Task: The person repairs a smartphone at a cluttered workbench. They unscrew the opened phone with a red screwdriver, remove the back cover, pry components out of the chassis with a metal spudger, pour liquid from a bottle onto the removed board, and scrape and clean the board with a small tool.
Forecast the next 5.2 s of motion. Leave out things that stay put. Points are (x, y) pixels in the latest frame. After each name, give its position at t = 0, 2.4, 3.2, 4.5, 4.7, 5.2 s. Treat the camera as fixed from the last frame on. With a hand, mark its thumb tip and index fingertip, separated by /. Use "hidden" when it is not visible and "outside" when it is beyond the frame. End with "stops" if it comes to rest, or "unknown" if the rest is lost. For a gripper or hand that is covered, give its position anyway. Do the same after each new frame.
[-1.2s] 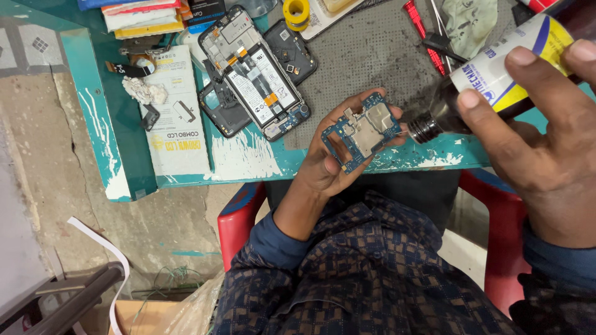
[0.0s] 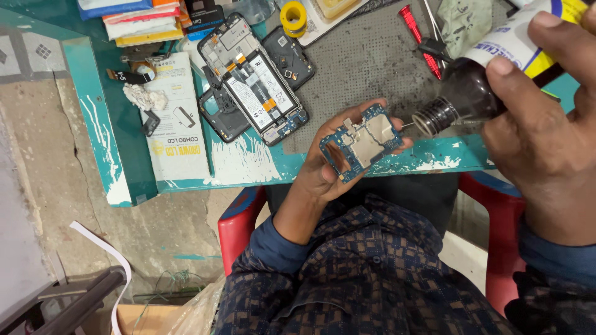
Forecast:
blue phone circuit board: (361, 142) (358, 147) (355, 139) (360, 137) (371, 140) (371, 128)
dark bottle with white and yellow label: (510, 58) hidden hidden hidden hidden outside
small green and black brush: (438, 51) (438, 51) (484, 118) (410, 166) (389, 164) (384, 158)
left hand: (322, 175)/(379, 110) (342, 183)/(371, 99) (332, 175)/(366, 93) (352, 175)/(367, 93) (361, 181)/(375, 97) (365, 168)/(373, 87)
right hand: (501, 104)/(479, 85) (552, 32)/outside (487, 116)/(485, 97) (410, 174)/(396, 154) (393, 173)/(380, 153) (391, 171)/(375, 144)

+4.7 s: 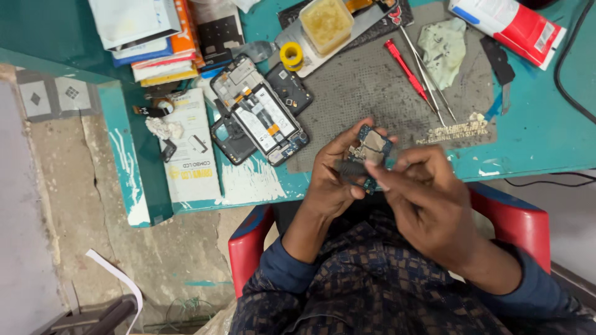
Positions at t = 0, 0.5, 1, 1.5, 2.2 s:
blue phone circuit board: (367, 156) (366, 146) (346, 135) (359, 140) (358, 159)
small green and black brush: (384, 177) (380, 170) (400, 158) (408, 147) (400, 151)
left hand: (359, 193)/(369, 118) (363, 182)/(367, 110) (339, 166)/(346, 103) (354, 171)/(362, 107) (349, 191)/(357, 124)
right hand: (389, 185)/(375, 168) (388, 184)/(370, 160) (398, 170)/(385, 147) (399, 158)/(387, 134) (407, 152)/(396, 131)

